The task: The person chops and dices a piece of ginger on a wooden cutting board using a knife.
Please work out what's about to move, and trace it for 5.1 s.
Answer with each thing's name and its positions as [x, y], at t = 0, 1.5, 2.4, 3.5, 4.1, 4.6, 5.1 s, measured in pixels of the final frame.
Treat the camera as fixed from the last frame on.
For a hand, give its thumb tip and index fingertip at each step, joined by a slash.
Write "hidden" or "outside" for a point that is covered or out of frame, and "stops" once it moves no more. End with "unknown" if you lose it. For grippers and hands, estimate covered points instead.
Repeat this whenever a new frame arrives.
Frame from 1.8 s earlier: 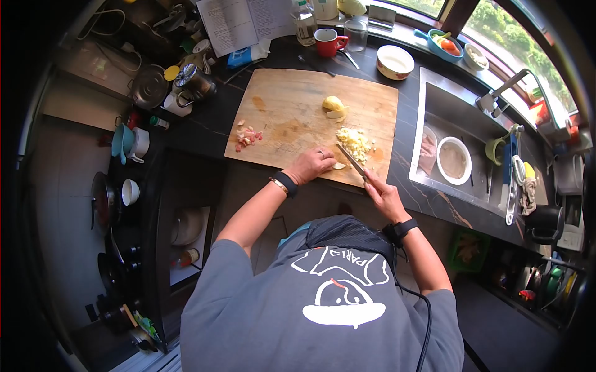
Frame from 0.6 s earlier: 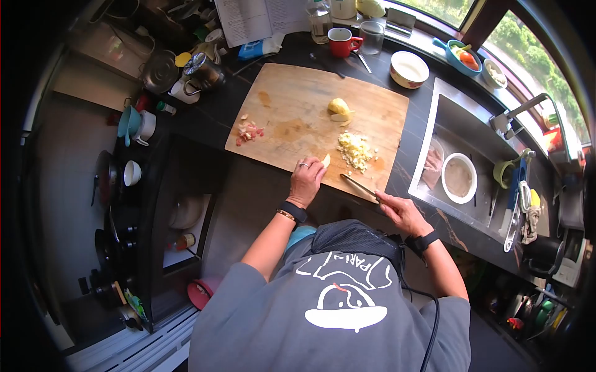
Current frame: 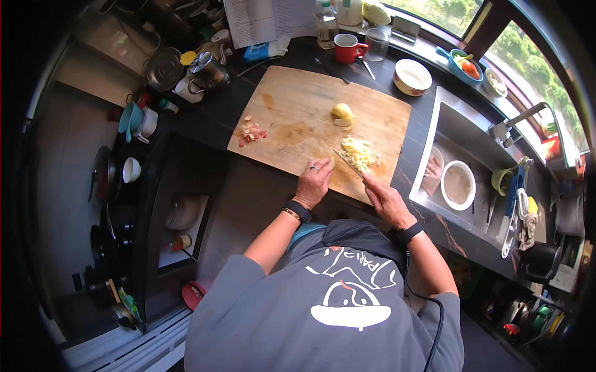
kitchen knife: [352, 166] [343, 173] [349, 176] [345, 175] [354, 188] [344, 177] [336, 174]
right hand: [369, 192]/[364, 174] [359, 197]/[353, 176] [367, 204]/[362, 182] [365, 201]/[357, 181] [373, 213]/[367, 193] [359, 201]/[353, 181] [355, 200]/[349, 179]

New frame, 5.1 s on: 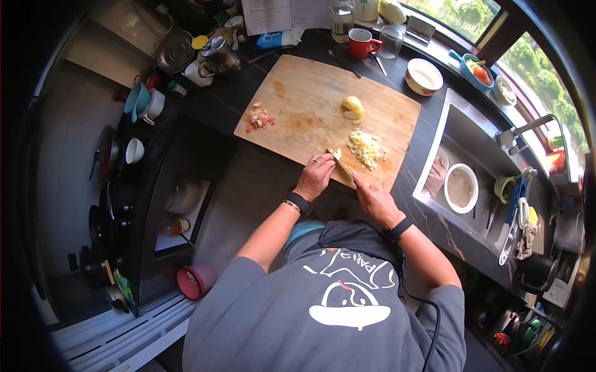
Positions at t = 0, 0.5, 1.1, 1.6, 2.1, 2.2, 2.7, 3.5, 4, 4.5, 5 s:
kitchen knife: [343, 166] [350, 171] [361, 166] [353, 162] [365, 181] [372, 187] [354, 165] [374, 180] [347, 162] [374, 189] [346, 162]
right hand: [360, 194]/[355, 171] [370, 197]/[364, 176] [374, 195]/[371, 173] [365, 190]/[363, 168] [380, 211]/[377, 190] [386, 217]/[383, 197] [367, 192]/[364, 170] [390, 213]/[387, 191] [363, 191]/[358, 168] [392, 219]/[388, 198] [364, 191]/[358, 168]

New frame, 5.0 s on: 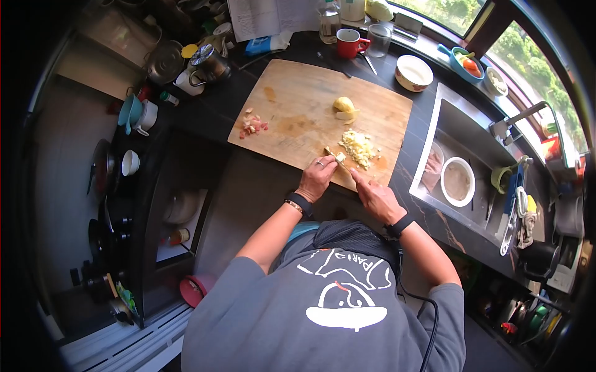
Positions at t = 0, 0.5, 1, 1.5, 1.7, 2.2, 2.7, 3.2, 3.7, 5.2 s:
kitchen knife: [341, 163] [367, 188] [341, 165] [361, 185] [368, 183] [340, 165] [362, 187] [345, 168] [343, 171] [361, 185]
right hand: [360, 191]/[353, 168] [386, 218]/[381, 198] [358, 191]/[352, 169] [381, 216]/[376, 196] [388, 212]/[382, 192] [356, 192]/[351, 171] [381, 217]/[375, 197] [363, 196]/[357, 175] [360, 199]/[356, 178] [380, 215]/[374, 194]

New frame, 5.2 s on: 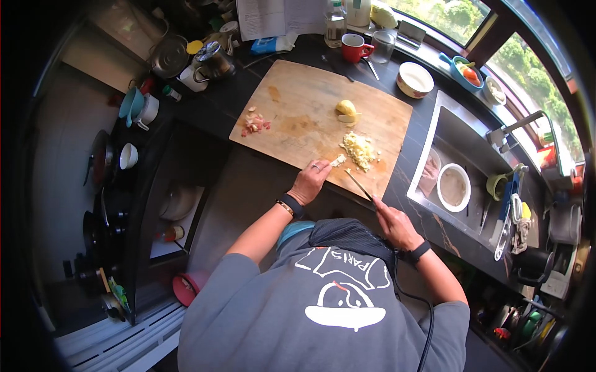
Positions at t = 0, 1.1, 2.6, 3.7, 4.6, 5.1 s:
kitchen knife: [360, 186] [356, 166] [371, 188] [365, 161] [356, 164] [352, 165]
broad ginger slice: [346, 118] [346, 118] [343, 117] [348, 155] [341, 163] [344, 161]
left hand: [326, 173]/[329, 167] [339, 168]/[341, 163] [349, 127]/[345, 115] [338, 153]/[343, 148] [336, 169]/[337, 164] [341, 166]/[342, 161]
right hand: [378, 216]/[373, 195] [371, 193]/[368, 173] [387, 206]/[390, 196] [375, 184]/[382, 182] [370, 193]/[366, 174] [366, 190]/[362, 171]

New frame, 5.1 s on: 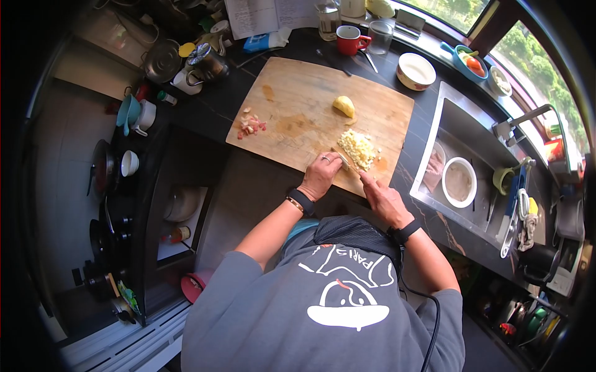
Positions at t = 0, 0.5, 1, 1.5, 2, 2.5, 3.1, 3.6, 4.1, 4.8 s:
kitchen knife: [351, 165] [355, 167] [359, 171] [352, 171] [369, 182] [346, 167] [366, 181] [345, 167] [379, 199] [338, 163]
right hand: [366, 191]/[362, 171] [372, 199]/[368, 179] [376, 200]/[372, 179] [368, 200]/[365, 179] [385, 214]/[381, 193] [361, 195]/[358, 174] [384, 213]/[381, 192] [360, 193]/[356, 172] [397, 231]/[394, 209] [355, 188]/[351, 167]

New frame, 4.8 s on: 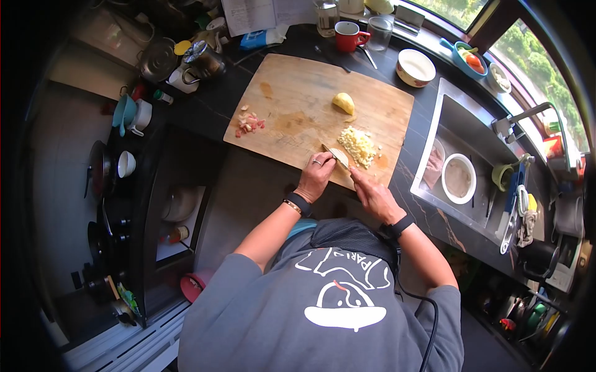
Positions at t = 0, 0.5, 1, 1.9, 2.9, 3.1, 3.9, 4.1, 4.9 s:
kitchen knife: [339, 161] [339, 160] [368, 186] [358, 178] [388, 175] [375, 171] [357, 159] [355, 158] [367, 173]
right hand: [356, 186]/[351, 165] [358, 189]/[353, 167] [395, 222]/[389, 201] [378, 200]/[370, 184] [400, 208]/[403, 189] [390, 199]/[389, 180] [371, 187]/[368, 169] [370, 187]/[367, 169] [383, 207]/[382, 184]

